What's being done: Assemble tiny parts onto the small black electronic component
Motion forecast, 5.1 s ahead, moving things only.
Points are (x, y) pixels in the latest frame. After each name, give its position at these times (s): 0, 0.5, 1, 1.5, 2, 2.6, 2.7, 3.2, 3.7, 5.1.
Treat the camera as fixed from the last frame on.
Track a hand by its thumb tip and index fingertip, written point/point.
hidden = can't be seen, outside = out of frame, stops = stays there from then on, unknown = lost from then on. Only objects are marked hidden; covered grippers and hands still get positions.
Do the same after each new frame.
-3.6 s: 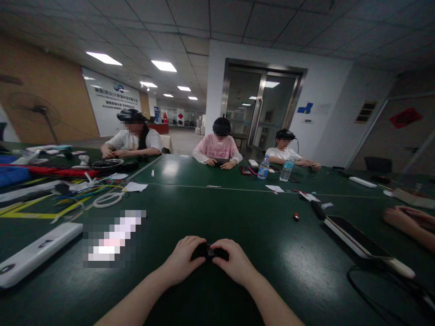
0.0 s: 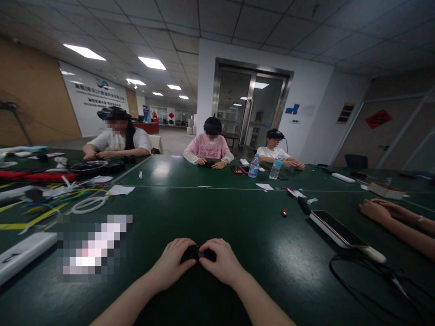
tiny black and silver part: (206, 254) (207, 255) (207, 255) (210, 249) (220, 240) (234, 230) (236, 230) (237, 229) (226, 237) (206, 256)
right hand: (201, 259)/(199, 253) (203, 263)/(199, 253) (202, 262)/(200, 255) (206, 255)/(203, 247) (216, 244)/(215, 236) (228, 233)/(228, 226) (230, 231)/(230, 224) (231, 232)/(230, 224) (220, 241)/(219, 233) (201, 265)/(197, 254)

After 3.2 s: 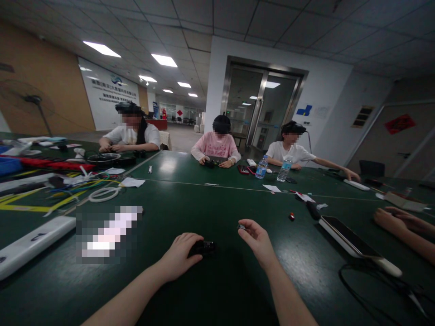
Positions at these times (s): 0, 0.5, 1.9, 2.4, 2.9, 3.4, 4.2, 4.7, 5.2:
tiny black and silver part: (245, 228) (233, 235) (212, 252) (213, 251) (214, 246) (215, 245) (214, 246) stops
left hand: (199, 258)/(204, 241) (199, 258)/(204, 242) (199, 258)/(204, 242) (199, 258)/(204, 241) (200, 253)/(204, 240) (202, 259)/(205, 229) (204, 255)/(206, 243) stops
right hand: (238, 230)/(237, 223) (227, 238)/(226, 230) (207, 260)/(204, 249) (209, 261)/(205, 249) (212, 254)/(209, 241) (214, 253)/(214, 240) (214, 253)/(212, 240) (213, 254)/(208, 249) (214, 255)/(208, 242)

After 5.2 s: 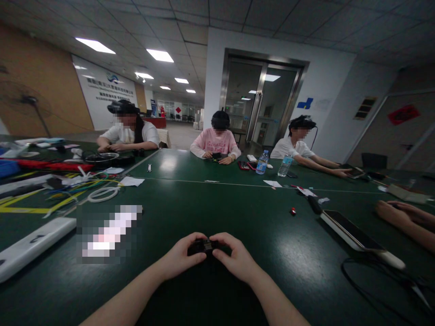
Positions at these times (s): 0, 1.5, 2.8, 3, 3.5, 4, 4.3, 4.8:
tiny black and silver part: (214, 245) (213, 248) (218, 242) (224, 239) (236, 230) (243, 226) (241, 229) (227, 239)
right hand: (215, 252)/(209, 240) (210, 256)/(207, 246) (214, 247)/(211, 240) (220, 243)/(217, 235) (233, 234)/(231, 226) (241, 230)/(239, 219) (237, 233)/(235, 224) (224, 244)/(222, 236)

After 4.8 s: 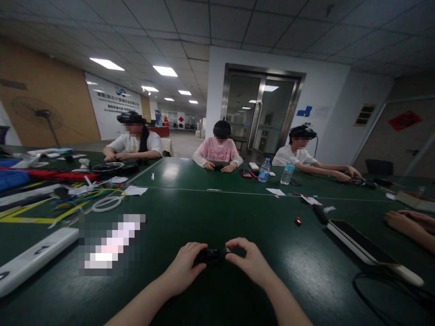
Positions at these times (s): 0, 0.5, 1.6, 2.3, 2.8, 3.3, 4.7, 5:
tiny black and silver part: (230, 251) (218, 255) (216, 260) (217, 258) (217, 259) (216, 259) (222, 251) (230, 247)
right hand: (227, 256)/(225, 248) (214, 264)/(211, 255) (212, 269)/(209, 255) (216, 267)/(211, 252) (216, 267)/(211, 255) (212, 266)/(211, 256) (218, 255)/(217, 248) (226, 250)/(225, 242)

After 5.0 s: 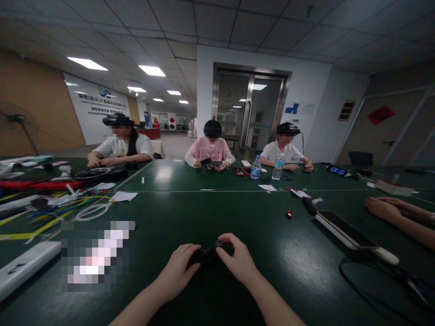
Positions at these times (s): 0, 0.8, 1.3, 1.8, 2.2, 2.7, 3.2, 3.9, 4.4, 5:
tiny black and silver part: (224, 245) (243, 234) (242, 233) (228, 243) (216, 251) (211, 258) stops
right hand: (220, 249)/(218, 241) (237, 234)/(234, 229) (237, 235)/(235, 229) (223, 245)/(222, 239) (213, 256)/(211, 247) (205, 265)/(202, 255) (206, 261)/(202, 253) (208, 261)/(204, 258) (205, 267)/(204, 259) (206, 266)/(203, 259)

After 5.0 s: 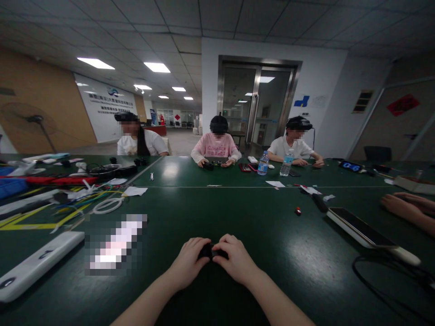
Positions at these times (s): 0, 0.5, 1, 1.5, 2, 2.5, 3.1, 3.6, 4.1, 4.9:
right hand: (215, 259)/(211, 252) (217, 261)/(212, 250) (219, 260)/(213, 244) (218, 260)/(214, 248) (218, 258)/(214, 243) (218, 256)/(215, 242) (217, 260)/(211, 248) (216, 263)/(212, 252) stops

